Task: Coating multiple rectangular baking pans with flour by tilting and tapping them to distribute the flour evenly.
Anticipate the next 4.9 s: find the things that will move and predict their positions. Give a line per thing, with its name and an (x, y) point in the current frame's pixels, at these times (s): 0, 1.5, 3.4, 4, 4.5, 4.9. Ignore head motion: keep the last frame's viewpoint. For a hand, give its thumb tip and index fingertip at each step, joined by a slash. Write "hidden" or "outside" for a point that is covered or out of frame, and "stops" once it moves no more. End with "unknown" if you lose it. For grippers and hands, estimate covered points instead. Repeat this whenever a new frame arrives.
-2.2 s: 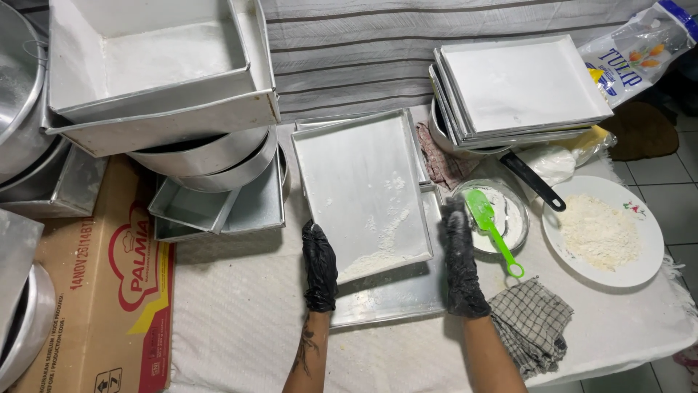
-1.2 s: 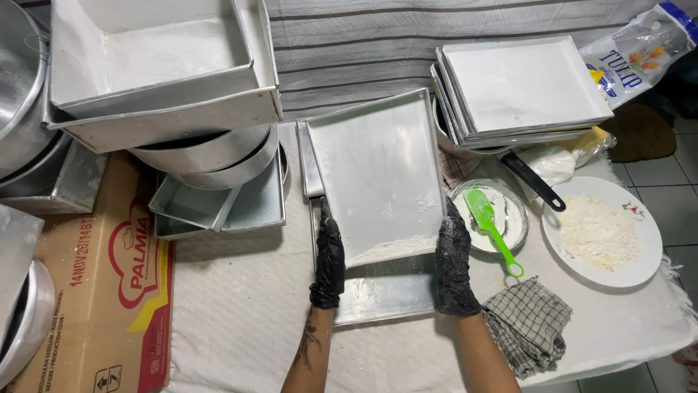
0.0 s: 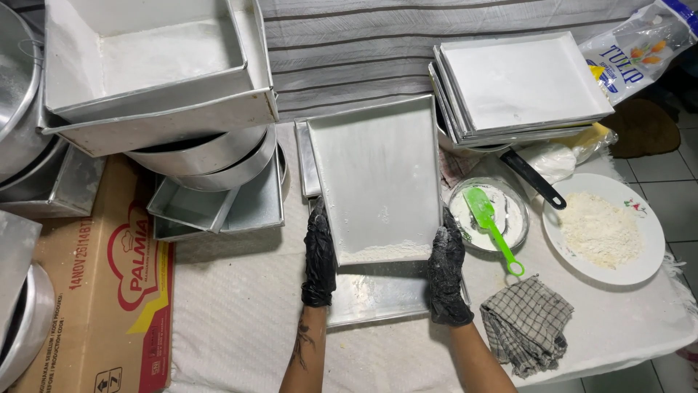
rectangular metal baking pan with pink stripe: (377, 181) (373, 189) (406, 167) (427, 215) (420, 222) (425, 219)
left hand: (338, 226)/(330, 211) (328, 213)/(311, 198) (353, 241)/(340, 223) (338, 218)/(327, 200) (342, 220)/(343, 199) (325, 223)/(336, 203)
right hand: (437, 244)/(440, 228) (402, 223)/(414, 212) (419, 236)/(438, 226) (479, 200)/(498, 195) (483, 205)/(501, 202) (474, 215)/(503, 204)

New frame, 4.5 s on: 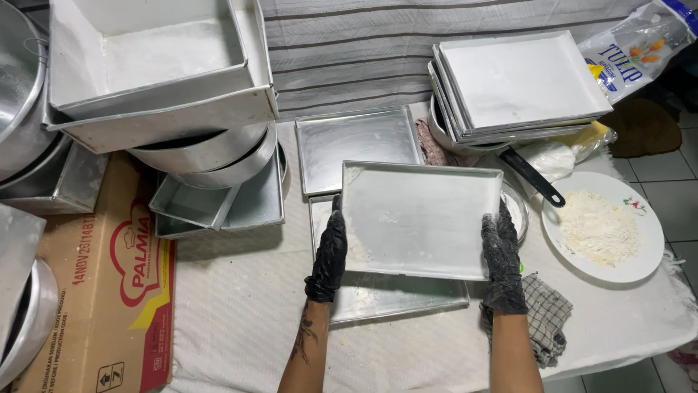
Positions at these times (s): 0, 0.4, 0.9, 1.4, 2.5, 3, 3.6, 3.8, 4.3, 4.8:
rectangular metal baking pan with pink stripe: (420, 221) (425, 217) (415, 240) (415, 236) (411, 175) (402, 204) (526, 78) (528, 63) (525, 64) (525, 69)
left hand: (343, 219)/(343, 197) (325, 221)/(337, 202) (306, 220)/(324, 212) (313, 226)/(316, 210) (384, 238)/(367, 213) (350, 235)/(345, 217) (345, 233)/(347, 210) (341, 234)/(344, 211) stops
right hand: (483, 203)/(501, 201) (474, 214)/(502, 203) (493, 238)/(491, 224) (487, 237)/(487, 223) (452, 238)/(456, 236) (466, 209)/(463, 193) (550, 109)/(572, 113) (541, 98)/(564, 106) (532, 90)/(565, 94) (532, 100)/(567, 104)

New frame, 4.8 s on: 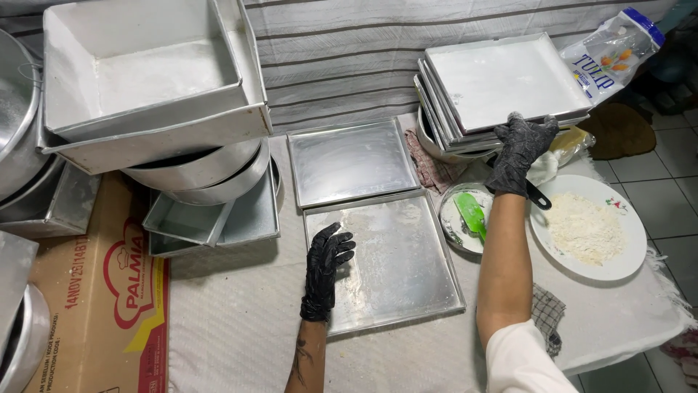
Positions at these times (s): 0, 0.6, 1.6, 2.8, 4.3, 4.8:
green plastic spatula: (474, 218) (474, 218) (474, 218) (479, 227) (361, 255) (346, 256)
left hand: (336, 242)/(337, 225) (335, 242)/(336, 225) (288, 213)/(292, 204) (313, 227)/(297, 211) (314, 219)/(301, 205) (307, 219)/(295, 200)
right hand: (514, 110)/(547, 113) (503, 114)/(541, 111) (416, 183)/(419, 176) (480, 232)/(490, 209) (371, 268)/(366, 246) (356, 260)/(345, 239)

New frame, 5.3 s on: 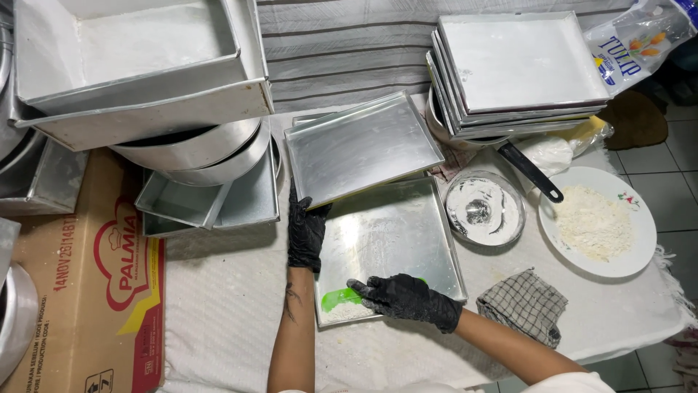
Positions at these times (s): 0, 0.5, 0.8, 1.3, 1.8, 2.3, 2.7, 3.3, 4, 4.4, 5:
rectangular metal baking pan with yellow stripe: (361, 150) (364, 153) (364, 161) (371, 184) (372, 175) (382, 213) (387, 258) (392, 209) (386, 215) (387, 190) (363, 217)
green plastic spatula: (351, 296) (358, 298) (386, 253) (413, 189) (494, 221) (523, 258) stops
left hand: (310, 201)/(295, 179) (311, 202)/(296, 181) (316, 205)/(308, 190) (322, 224)/(310, 205) (322, 225)/(297, 204) (316, 232)/(296, 211) (314, 237)/(309, 215) (321, 223)/(326, 204) (326, 225)/(326, 203) (310, 226)/(321, 198) (319, 244)/(313, 226)
right hand: (367, 301)/(351, 282) (369, 301)/(380, 303) (392, 254)/(394, 254) (415, 187)/(416, 169) (499, 220)/(501, 208) (485, 193)/(484, 184) (432, 235)/(434, 206) (442, 213)/(444, 196) (430, 214)/(437, 192) (416, 205)/(424, 194) (400, 207)/(402, 199)

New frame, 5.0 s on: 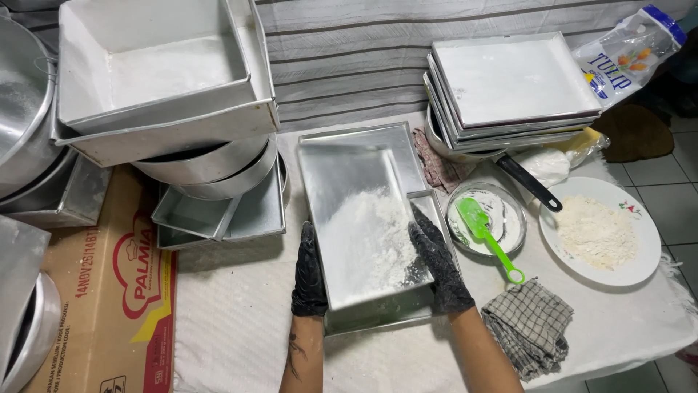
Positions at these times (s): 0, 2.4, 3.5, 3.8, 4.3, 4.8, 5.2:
rectangular metal baking pan with yellow stripe: (363, 224) (403, 192) (425, 186) (426, 186) (415, 190) (409, 212) (399, 221)
left hand: (322, 252)/(316, 234) (336, 249)/(327, 228) (356, 234)/(337, 211) (356, 234)/(324, 208) (358, 246)/(341, 221) (320, 232)/(314, 214) (314, 244)/(307, 229)
right hand: (398, 212)/(400, 206) (439, 249)/(460, 228) (458, 226)/(492, 213) (457, 220)/(503, 211) (460, 216)/(504, 204) (480, 208)/(488, 197) (472, 209)/(479, 203)

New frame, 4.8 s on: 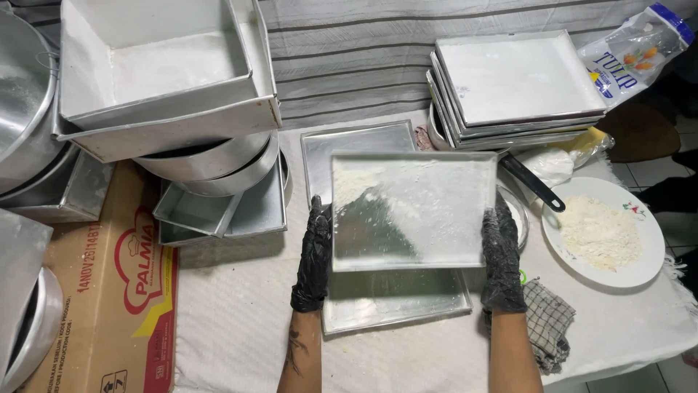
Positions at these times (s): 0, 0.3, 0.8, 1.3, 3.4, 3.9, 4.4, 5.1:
rectangular metal baking pan with yellow stripe: (411, 211) (402, 220) (413, 189) (382, 217) (382, 214) (384, 213) (390, 202) (376, 196)
left hand: (322, 229)/(317, 211) (316, 242)/(309, 226) (336, 241)/(325, 227) (344, 227)/(330, 208) (308, 233)/(318, 214) (330, 236)/(331, 218) (343, 233)/(337, 211) (330, 223)/(325, 210)
right hand: (483, 207)/(491, 197) (475, 208)/(482, 202) (468, 227)/(486, 208) (510, 257)/(466, 218) (436, 216)/(439, 209) (448, 232)/(447, 217) (434, 217)/(438, 205) (421, 211)/(424, 201)

